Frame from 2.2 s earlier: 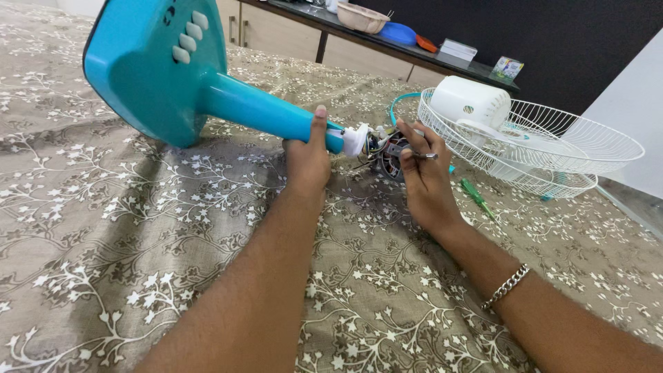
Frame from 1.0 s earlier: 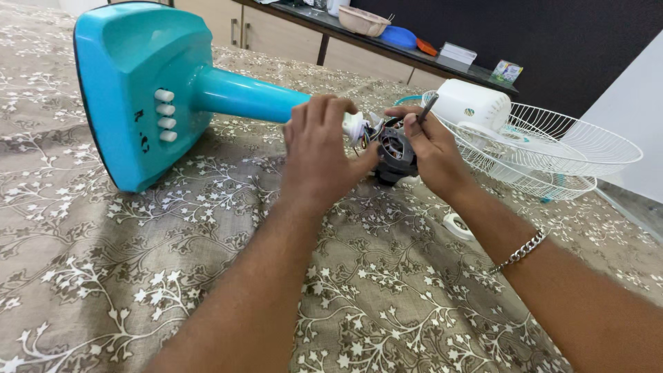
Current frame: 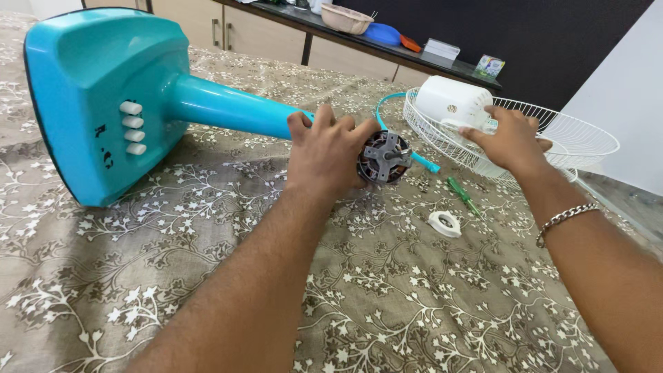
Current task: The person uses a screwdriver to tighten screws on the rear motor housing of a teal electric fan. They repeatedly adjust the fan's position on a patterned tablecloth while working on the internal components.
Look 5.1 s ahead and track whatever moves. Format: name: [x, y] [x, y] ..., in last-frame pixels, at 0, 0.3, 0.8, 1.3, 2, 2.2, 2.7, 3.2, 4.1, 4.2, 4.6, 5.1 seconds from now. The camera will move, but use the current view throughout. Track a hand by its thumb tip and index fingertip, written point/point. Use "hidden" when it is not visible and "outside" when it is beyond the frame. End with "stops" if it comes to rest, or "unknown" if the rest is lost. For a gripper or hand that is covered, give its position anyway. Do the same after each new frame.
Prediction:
teal electric fan body: [181, 99] [181, 100] [171, 106] stops
round white perforated motor cover: [468, 127] [474, 130] [501, 92] [424, 115] [385, 142] [387, 141] [387, 128] [388, 143] [393, 140] [393, 140] [395, 147] [394, 148]
left hand: [367, 183]/[373, 133] [362, 183]/[368, 129] [365, 184]/[365, 122] [367, 186]/[365, 123] [367, 176]/[356, 137] [368, 181]/[356, 131] [369, 152]/[353, 78] [402, 165]/[385, 121] [401, 150]/[394, 133] [403, 147]/[393, 136] [409, 160]/[395, 150] [404, 158]/[393, 142]
right hand: [459, 132]/[486, 113] [478, 145]/[491, 133] [540, 92]/[519, 89] [440, 118]/[428, 126] [410, 143]/[419, 112] [406, 133]/[406, 123] [404, 119]/[407, 109] [405, 119]/[408, 108] [412, 133]/[411, 121] [413, 132]/[411, 122] [433, 126]/[428, 111] [409, 152]/[419, 133]

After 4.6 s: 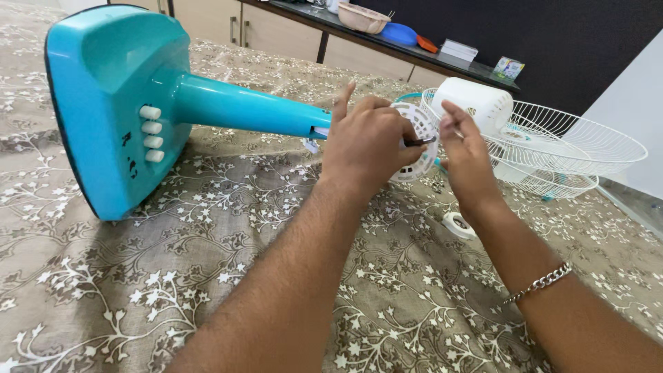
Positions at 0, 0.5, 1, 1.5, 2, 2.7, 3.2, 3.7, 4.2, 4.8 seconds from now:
right hand: [447, 122]/[442, 107] [422, 148]/[432, 129] [402, 174]/[420, 133] [383, 187]/[428, 133] [383, 186]/[431, 133] [420, 157]/[445, 133] [461, 167]/[460, 166] [452, 181]/[447, 177] [443, 188]/[439, 184] [447, 188]/[452, 193]

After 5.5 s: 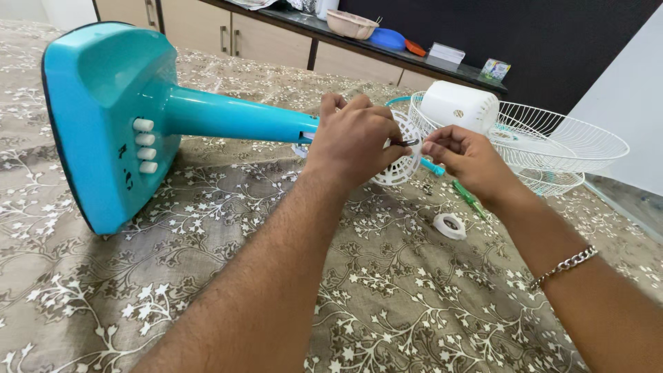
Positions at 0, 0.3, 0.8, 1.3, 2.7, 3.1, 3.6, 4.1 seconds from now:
small metal screw: [422, 149] [418, 154] [418, 153] [410, 152] [406, 149] stops
right hand: [429, 149]/[425, 147] [425, 155]/[420, 154] [427, 153]/[424, 153] [422, 158]/[413, 154] [411, 154]/[409, 153] [405, 153]/[408, 154] stops

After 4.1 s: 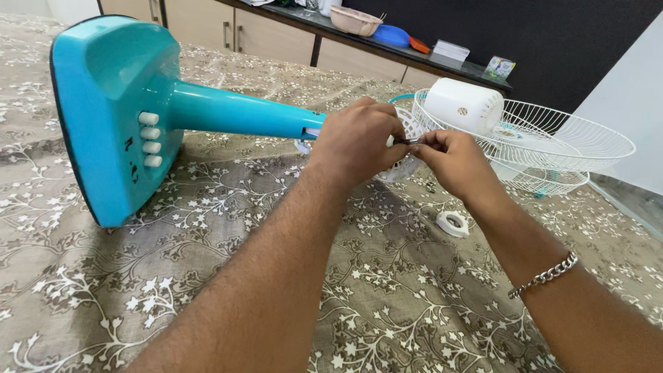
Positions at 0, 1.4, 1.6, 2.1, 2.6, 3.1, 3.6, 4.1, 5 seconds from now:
green screwdriver: hidden [492, 121] [467, 134] [457, 138] [458, 140] [451, 140] [446, 141] stops
right hand: [412, 148]/[414, 152] [488, 122]/[488, 117] [454, 136]/[460, 125] [443, 139]/[450, 133] [439, 145]/[450, 136] [430, 148]/[468, 114] [443, 147]/[460, 112] [449, 147]/[464, 119] [451, 145]/[470, 112]

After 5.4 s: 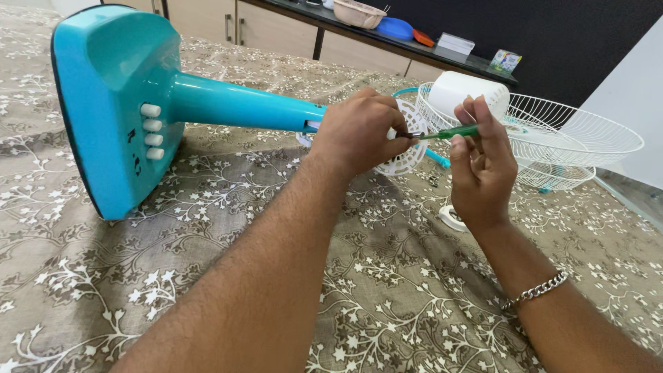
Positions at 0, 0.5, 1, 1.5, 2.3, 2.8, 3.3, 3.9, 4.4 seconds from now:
green screwdriver: [449, 133] [445, 133] [450, 134] [470, 137] [432, 157] [431, 152] [430, 154] [449, 151] [486, 134]
left hand: [413, 145]/[399, 134] [415, 145]/[398, 138] [411, 146]/[399, 135] [416, 148]/[398, 139] [414, 151]/[402, 115] [411, 144]/[401, 128] [409, 144]/[402, 131] [411, 147]/[402, 133] [416, 150]/[400, 136]
right hand: [458, 145]/[480, 109] [453, 143]/[464, 112] [450, 140]/[467, 108] [478, 130]/[495, 110] [386, 186]/[428, 122] [379, 183]/[428, 122] [383, 184]/[423, 122] [423, 152]/[457, 125] [468, 136]/[477, 114]

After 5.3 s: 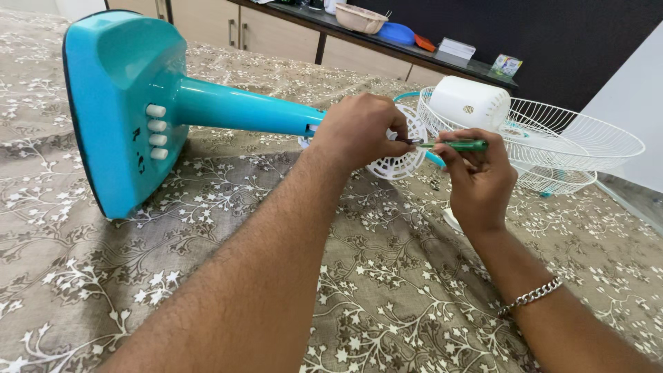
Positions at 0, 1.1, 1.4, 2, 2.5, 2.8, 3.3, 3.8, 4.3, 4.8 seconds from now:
green screwdriver: [454, 145] [445, 145] [441, 141] [435, 142] [434, 141] [433, 139] [433, 140] [502, 155] [458, 178] [456, 181]
left hand: [413, 154]/[398, 143] [414, 155]/[395, 144] [413, 155]/[398, 141] [404, 158]/[393, 144] [401, 154]/[392, 143] [401, 152]/[395, 138] [408, 148]/[403, 133] [412, 146]/[404, 132] [419, 142]/[414, 128] [424, 145]/[412, 132]
right hand: [443, 146]/[458, 133] [437, 147]/[451, 117] [439, 146]/[453, 116] [439, 148]/[443, 132] [437, 143]/[446, 127] [436, 141]/[444, 125] [434, 147]/[438, 132] [520, 127]/[505, 133] [442, 185]/[443, 179] [440, 186]/[448, 190]

